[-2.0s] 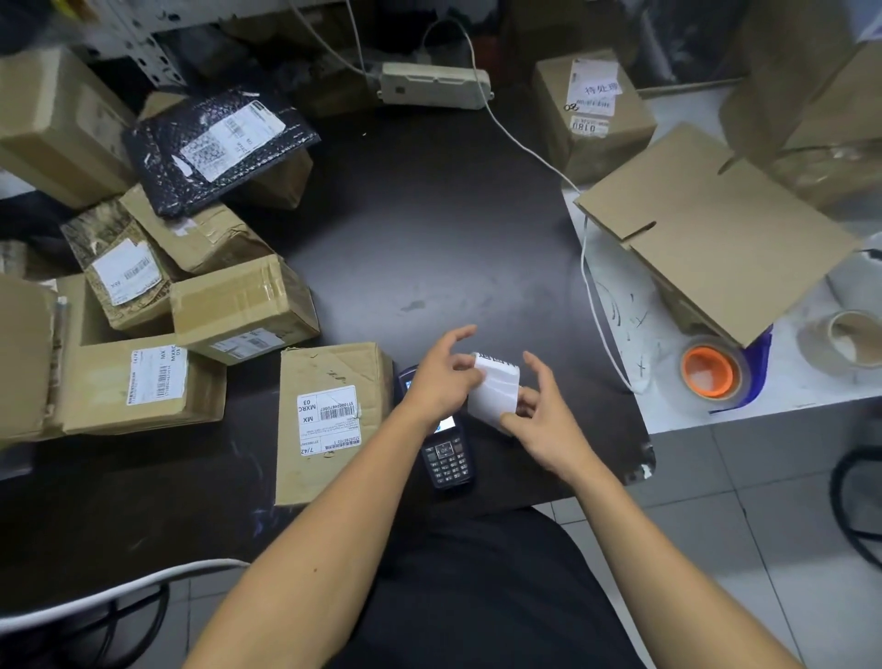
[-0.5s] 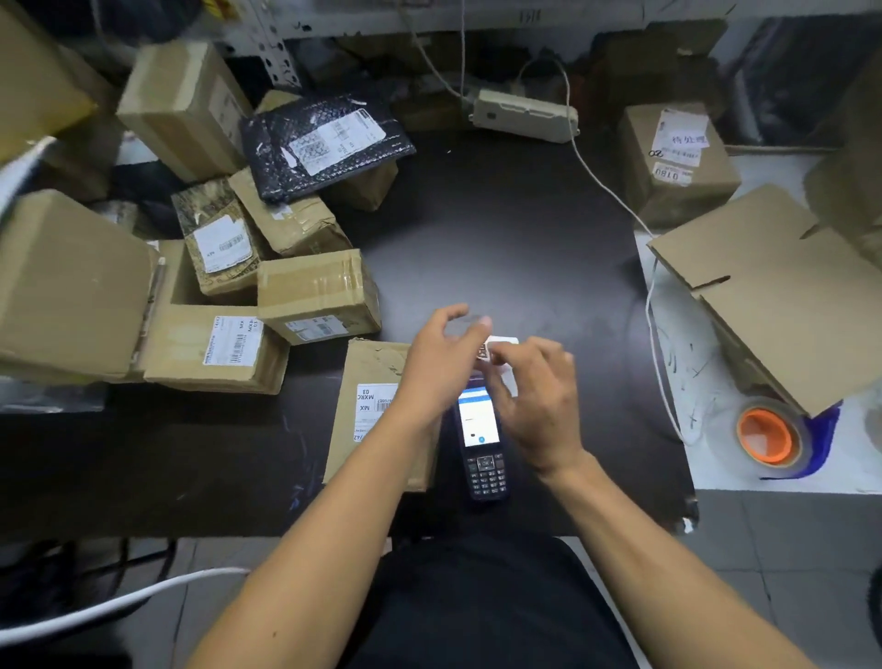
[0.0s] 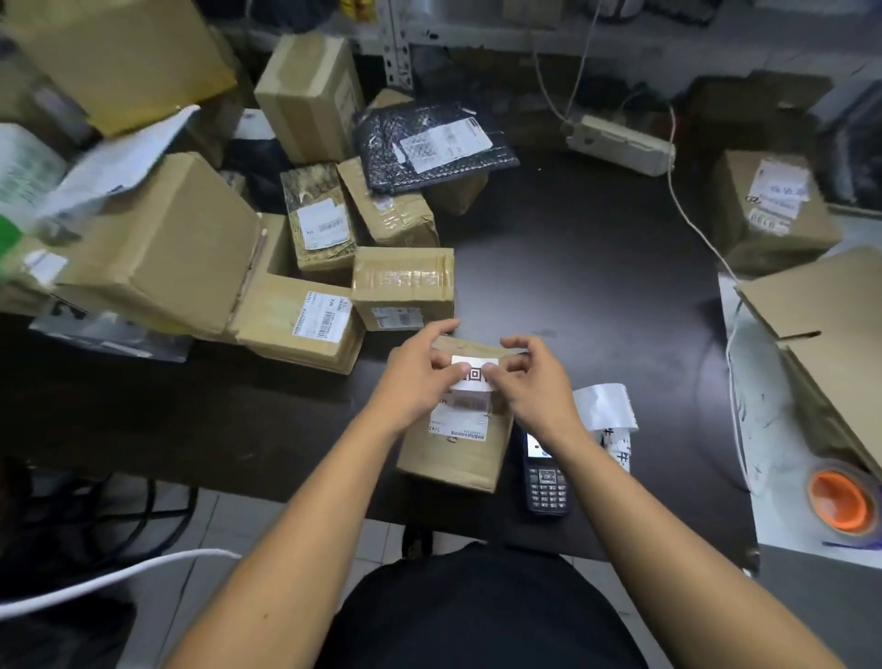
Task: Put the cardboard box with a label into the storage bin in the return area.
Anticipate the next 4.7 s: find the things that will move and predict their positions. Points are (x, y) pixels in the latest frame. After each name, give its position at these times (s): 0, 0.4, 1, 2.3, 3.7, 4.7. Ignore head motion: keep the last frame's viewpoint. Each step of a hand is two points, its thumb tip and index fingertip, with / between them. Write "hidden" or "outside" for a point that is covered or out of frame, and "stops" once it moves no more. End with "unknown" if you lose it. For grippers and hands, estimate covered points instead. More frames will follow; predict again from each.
flat cardboard box with shipping label: (459, 421) (460, 413) (463, 411) outside outside outside
white return sticker: (474, 372) (462, 366) (455, 366) outside outside outside
left hand: (468, 367)/(460, 321) (456, 358)/(426, 312) (440, 427)/(444, 379) outside outside outside
right hand: (486, 365)/(499, 343) (495, 359)/(509, 335) (469, 443)/(495, 391) outside outside outside

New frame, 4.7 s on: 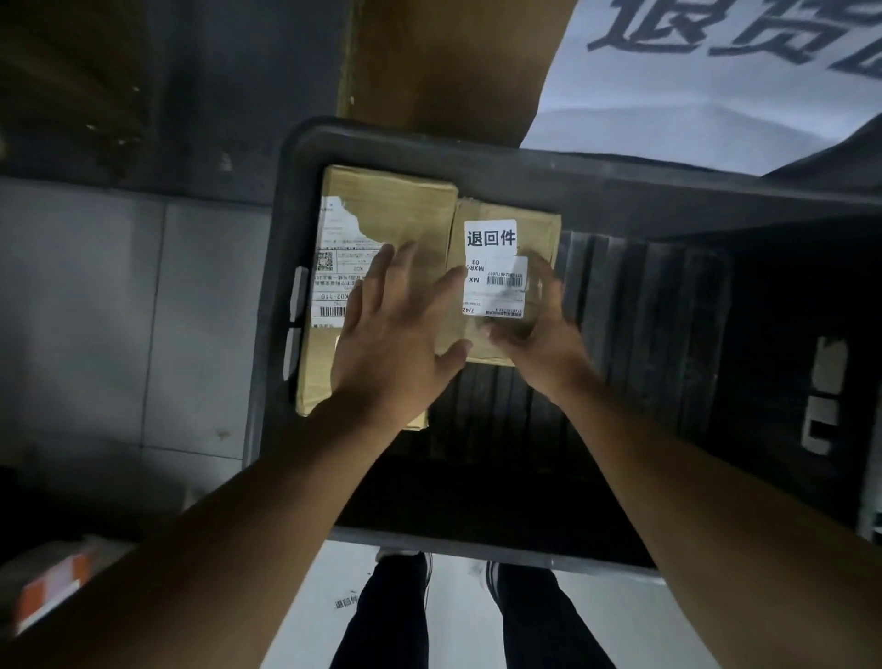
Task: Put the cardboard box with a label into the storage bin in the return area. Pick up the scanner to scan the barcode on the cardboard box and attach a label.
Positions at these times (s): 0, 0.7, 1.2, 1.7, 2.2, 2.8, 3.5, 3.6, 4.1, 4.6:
white return sticker: (491, 236) (505, 250) (505, 250) hidden hidden hidden hidden hidden hidden hidden
left hand: (463, 342)/(455, 266) (640, 500)/(621, 307) unknown
right hand: (487, 328)/(527, 255) (765, 536)/(811, 369) unknown

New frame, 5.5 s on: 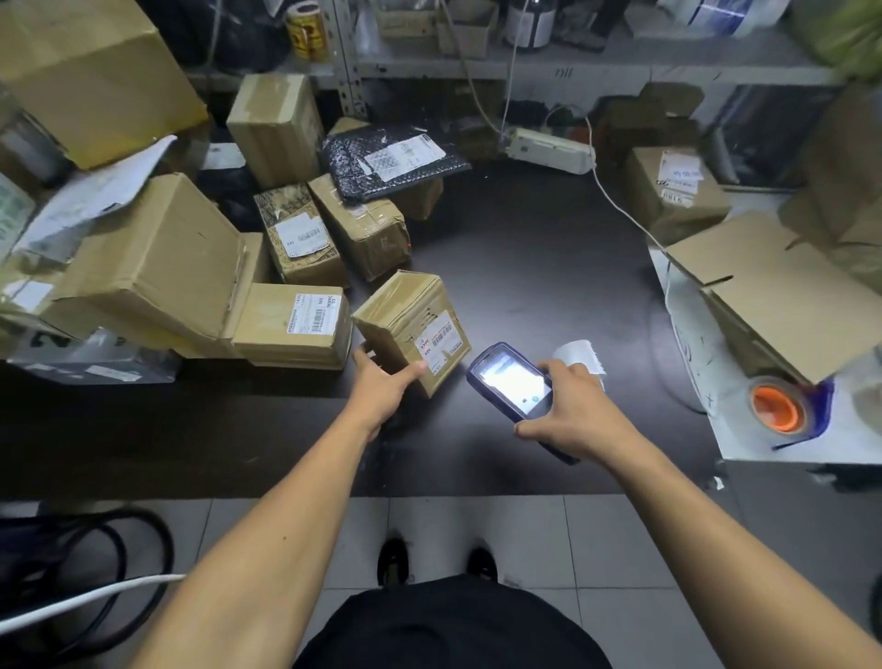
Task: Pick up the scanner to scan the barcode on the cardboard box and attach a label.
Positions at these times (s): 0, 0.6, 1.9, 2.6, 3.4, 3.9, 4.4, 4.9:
small taped cardboard box: (412, 331) (425, 356) stops
handheld barcode scanner: (521, 395) (514, 396) (502, 413) stops
white label roll strip: (580, 360) (580, 360) (577, 369) (576, 379) (563, 362) stops
white return sticker: hidden hidden hidden (583, 355) (539, 314) (434, 350) (418, 329) (423, 327)
left hand: (424, 364)/(374, 342) (404, 352)/(404, 372) (576, 347)/(569, 326) (574, 359)/(585, 328) (533, 298)/(519, 291) (429, 343)/(423, 306) (405, 321)/(393, 286) (408, 340)/(394, 301)
right hand: (516, 425)/(534, 365) (497, 422)/(536, 389) (595, 361)/(612, 353) (584, 362)/(592, 347) (547, 317)/(555, 305) (445, 336)/(454, 312) (431, 316)/(431, 296) (443, 328)/(449, 300)

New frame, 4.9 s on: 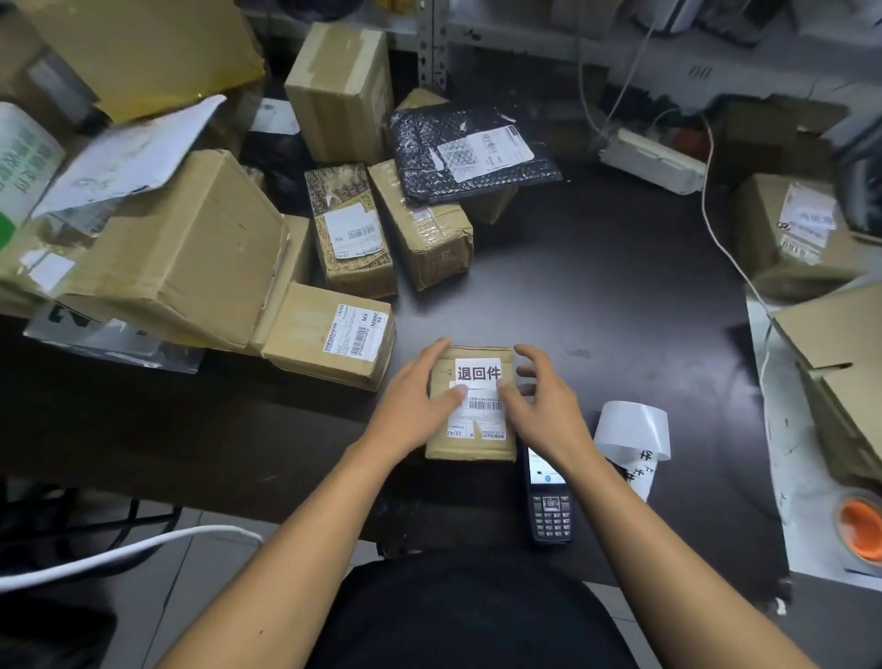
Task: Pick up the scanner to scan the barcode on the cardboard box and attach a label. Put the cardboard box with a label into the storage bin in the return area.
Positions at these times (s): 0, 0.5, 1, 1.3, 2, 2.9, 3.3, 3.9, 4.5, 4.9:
small taped cardboard box: (473, 404) (443, 437) (293, 583) outside outside outside outside outside stops
white return sticker: (478, 372) (447, 407) (273, 557) outside outside outside outside outside stops
left hand: (459, 385)/(449, 334) (429, 452)/(415, 383) (273, 618)/(219, 561) outside outside outside outside outside outside outside
right hand: (501, 380)/(513, 345) (448, 458)/(466, 397) (281, 652)/(289, 528) outside outside outside outside outside outside outside

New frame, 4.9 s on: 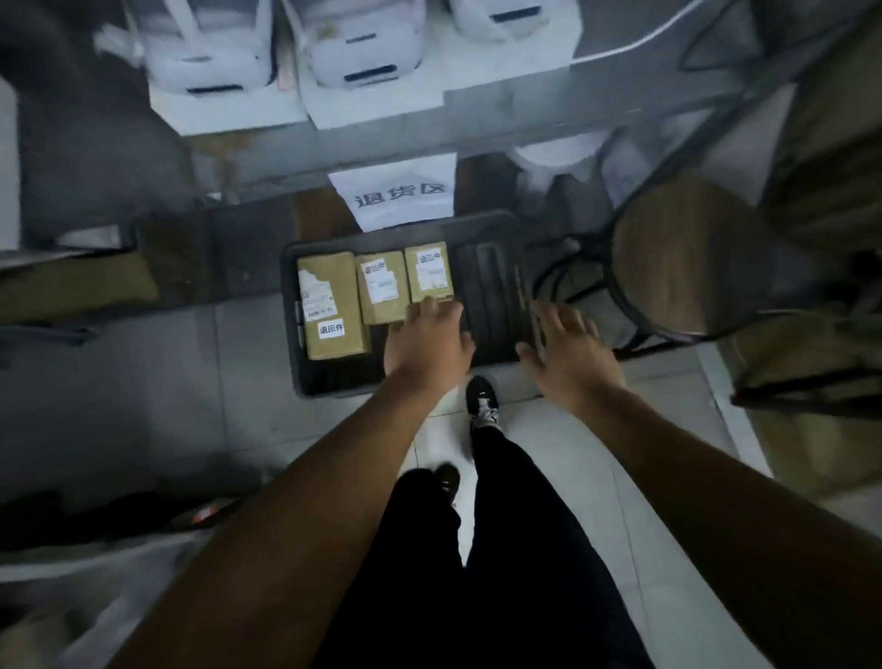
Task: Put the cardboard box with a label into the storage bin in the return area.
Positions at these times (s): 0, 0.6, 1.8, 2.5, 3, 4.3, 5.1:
left hand: (464, 331)/(454, 304) (776, 591)/(771, 527) outside unknown
right hand: (519, 343)/(539, 299) outside outside unknown

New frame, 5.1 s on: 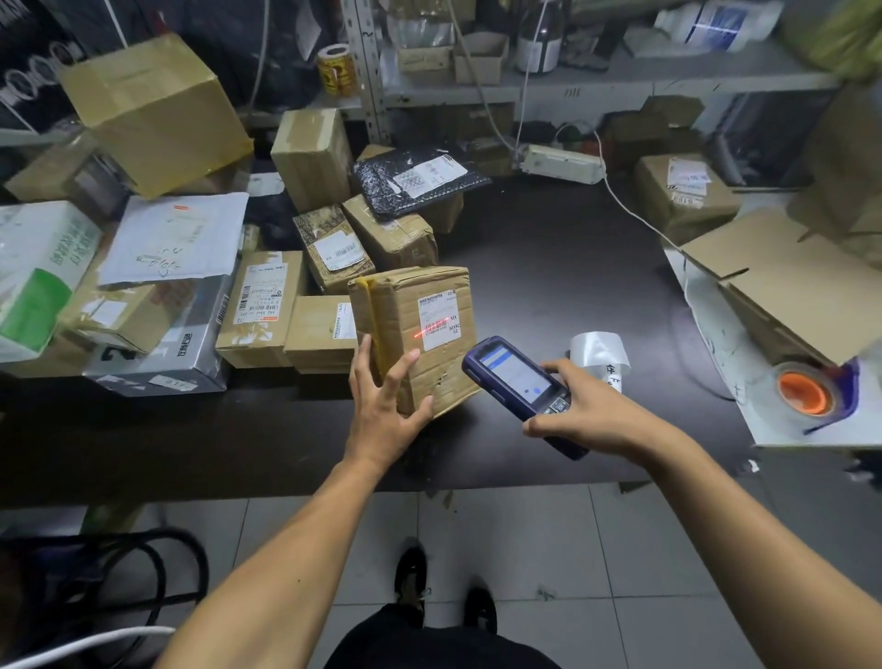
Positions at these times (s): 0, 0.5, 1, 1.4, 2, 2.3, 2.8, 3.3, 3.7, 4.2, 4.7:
larger cardboard box with yellow tape: (418, 339) (447, 357) (444, 373) (442, 360) (442, 360) (442, 360) (442, 360) (442, 360) (442, 360) (442, 360) (443, 368)
handheld barcode scanner: (521, 390) (550, 385) (528, 401) (530, 423) stops
white return sticker: hidden hidden hidden hidden hidden (603, 348) (603, 353) (671, 332) (578, 310) (447, 367) (436, 390)
left hand: (432, 399)/(416, 348) (439, 397)/(424, 348) (427, 404)/(412, 355) (445, 369)/(446, 335) (604, 340)/(599, 319) (582, 347)/(581, 333) (579, 351)/(601, 320) (575, 350)/(591, 317) (570, 285)/(559, 278) (430, 360)/(419, 330) (427, 376)/(417, 339)
right hand: (524, 423)/(531, 370) (535, 413)/(563, 383) (504, 424)/(547, 403) (538, 391)/(570, 387) (624, 357)/(630, 349) (604, 371)/(596, 366) (598, 353)/(603, 353) (686, 336)/(676, 341) (593, 305)/(602, 309) (454, 375)/(469, 353) (458, 374)/(462, 347)

